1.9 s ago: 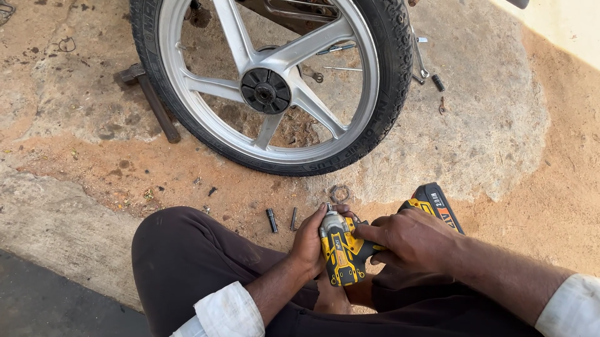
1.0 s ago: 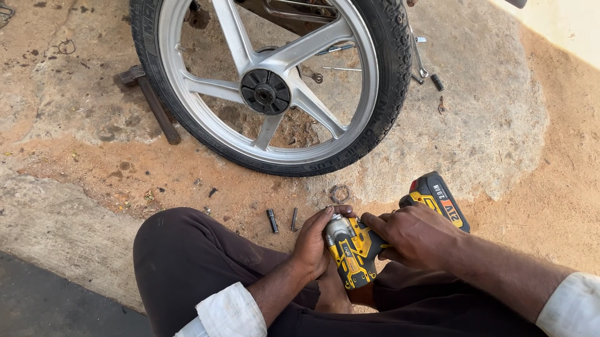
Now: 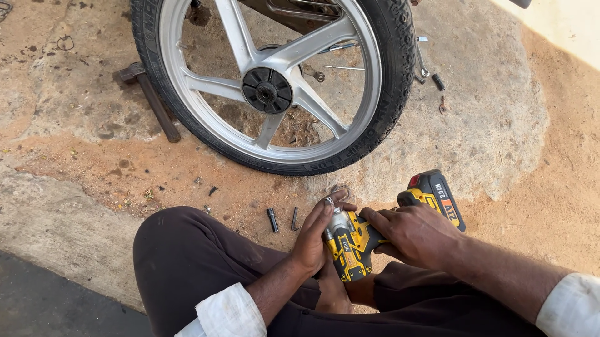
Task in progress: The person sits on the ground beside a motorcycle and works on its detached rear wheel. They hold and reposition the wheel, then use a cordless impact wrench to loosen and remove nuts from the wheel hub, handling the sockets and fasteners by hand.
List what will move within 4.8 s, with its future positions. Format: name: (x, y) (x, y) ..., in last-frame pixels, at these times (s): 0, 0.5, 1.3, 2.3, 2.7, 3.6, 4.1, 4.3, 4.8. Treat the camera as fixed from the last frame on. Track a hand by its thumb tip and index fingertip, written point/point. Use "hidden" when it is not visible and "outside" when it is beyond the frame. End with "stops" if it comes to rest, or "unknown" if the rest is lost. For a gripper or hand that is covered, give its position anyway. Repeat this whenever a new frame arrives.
yellow and black cordless impact wrench: (363, 239) (364, 225) (366, 225) (366, 226) (365, 229) (362, 230) (362, 231) (363, 237) (363, 241)
left hand: (328, 205)/(344, 194) (363, 250)/(350, 201) (367, 257)/(354, 209) (329, 206)/(351, 203) (330, 213)/(348, 197) (329, 221)/(346, 198) (326, 200)/(349, 199) (330, 196)/(346, 197) (330, 197)/(342, 199)
right hand: (378, 253)/(363, 209) (377, 237)/(366, 202) (381, 241)/(369, 201) (382, 247)/(368, 202) (381, 248)/(368, 199) (378, 250)/(365, 203) (381, 252)/(366, 205) (384, 256)/(366, 209) (384, 262)/(362, 214)

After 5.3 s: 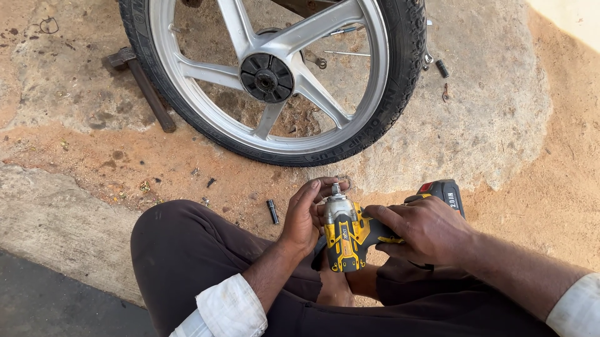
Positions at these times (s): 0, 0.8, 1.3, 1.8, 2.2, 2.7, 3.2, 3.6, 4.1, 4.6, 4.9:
yellow and black cordless impact wrench: (362, 232) (362, 232) (368, 219) (367, 215) (364, 215) (365, 230) stops
left hand: (315, 183)/(334, 181) (327, 188)/(331, 177) (360, 228)/(355, 196) (364, 239)/(354, 192) (355, 235)/(347, 195) (356, 249)/(351, 203) (359, 254)/(355, 205) stops
right hand: (384, 252)/(364, 206) (384, 252)/(364, 208) (382, 238)/(371, 192) (381, 229)/(370, 187) (379, 218)/(377, 186) (370, 209)/(365, 193) (368, 212)/(363, 199) (364, 214)/(369, 205) stops

